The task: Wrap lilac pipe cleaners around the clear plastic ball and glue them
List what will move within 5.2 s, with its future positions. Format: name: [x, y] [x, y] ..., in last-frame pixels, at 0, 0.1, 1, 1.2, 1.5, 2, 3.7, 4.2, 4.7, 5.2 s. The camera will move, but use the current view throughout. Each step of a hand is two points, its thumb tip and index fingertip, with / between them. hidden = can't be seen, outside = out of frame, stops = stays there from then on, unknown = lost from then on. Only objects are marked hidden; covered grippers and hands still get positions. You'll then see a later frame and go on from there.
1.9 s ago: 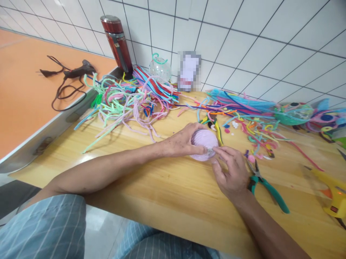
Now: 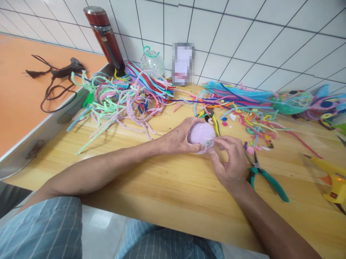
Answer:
yellow hot glue gun: [334, 176] [334, 176] [334, 176] [334, 176] [334, 176] [334, 176] [334, 176] [334, 176] [304, 168] [264, 156]
left hand: [205, 149]/[206, 124] [204, 149]/[205, 124] [209, 151]/[202, 122] [209, 151]/[201, 119] [209, 150]/[201, 122] [209, 150]/[200, 122] [205, 147]/[197, 123] [207, 151]/[199, 124] [207, 150]/[201, 122] [209, 150]/[202, 123]
right hand: [211, 148]/[213, 139] [217, 147]/[222, 136] [217, 147]/[220, 142] [217, 148]/[221, 142] [216, 149]/[218, 143] [217, 149]/[221, 140] [228, 151]/[227, 141] unknown

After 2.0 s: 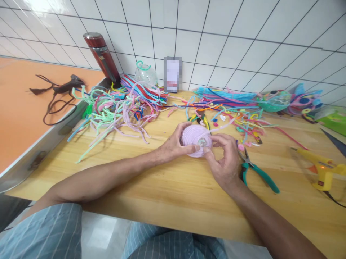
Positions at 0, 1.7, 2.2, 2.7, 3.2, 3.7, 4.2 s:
yellow hot glue gun: [321, 164] [321, 164] [321, 164] [290, 158] [250, 151] [242, 155] [240, 154]
right hand: [207, 147]/[209, 138] [215, 148]/[214, 139] unknown

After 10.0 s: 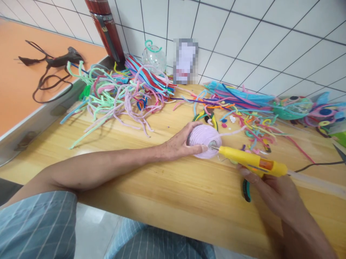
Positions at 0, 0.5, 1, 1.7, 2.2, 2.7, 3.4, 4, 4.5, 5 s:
yellow hot glue gun: [252, 161] [252, 163] [253, 163] [251, 162] [250, 163] [250, 163] [250, 163] [272, 163] outside [323, 182]

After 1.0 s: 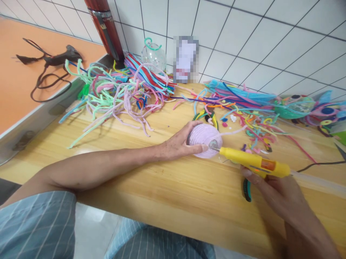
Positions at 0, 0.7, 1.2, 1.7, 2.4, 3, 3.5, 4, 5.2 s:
yellow hot glue gun: [254, 163] [252, 162] [251, 162] [251, 162] [251, 162] [273, 162] outside [324, 182] [324, 182]

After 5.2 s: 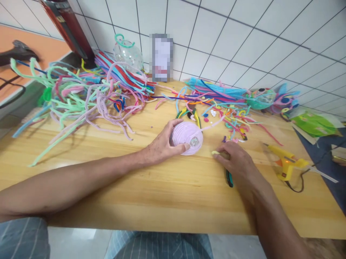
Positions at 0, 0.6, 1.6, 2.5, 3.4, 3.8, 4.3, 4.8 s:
teal-handled pliers: [229, 176] [235, 164] [211, 164] [210, 156] [209, 154] stops
left hand: [189, 147]/[182, 122] [189, 147]/[182, 122] [190, 147]/[184, 121] [190, 145]/[186, 120] [190, 145]/[187, 121] [191, 148]/[190, 122] stops
right hand: [215, 152]/[216, 152] [223, 164]/[236, 156] [212, 167]/[211, 153] [212, 159]/[210, 147] [210, 156]/[211, 142] [214, 156]/[211, 143] [214, 157]/[211, 146] [216, 158]/[211, 149]

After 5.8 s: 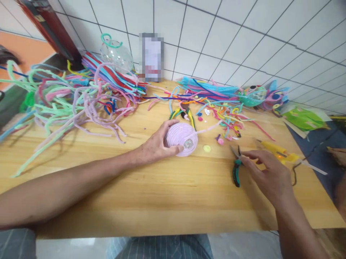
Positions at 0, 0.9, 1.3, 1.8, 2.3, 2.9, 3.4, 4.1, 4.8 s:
right hand: [240, 157]/[240, 155] [185, 150]/[193, 132] [185, 151]/[192, 133] [184, 151]/[193, 132] [184, 152]/[192, 134] [181, 160]/[189, 138] [185, 157]/[191, 137] [196, 150]/[189, 140] [192, 153]/[186, 143]

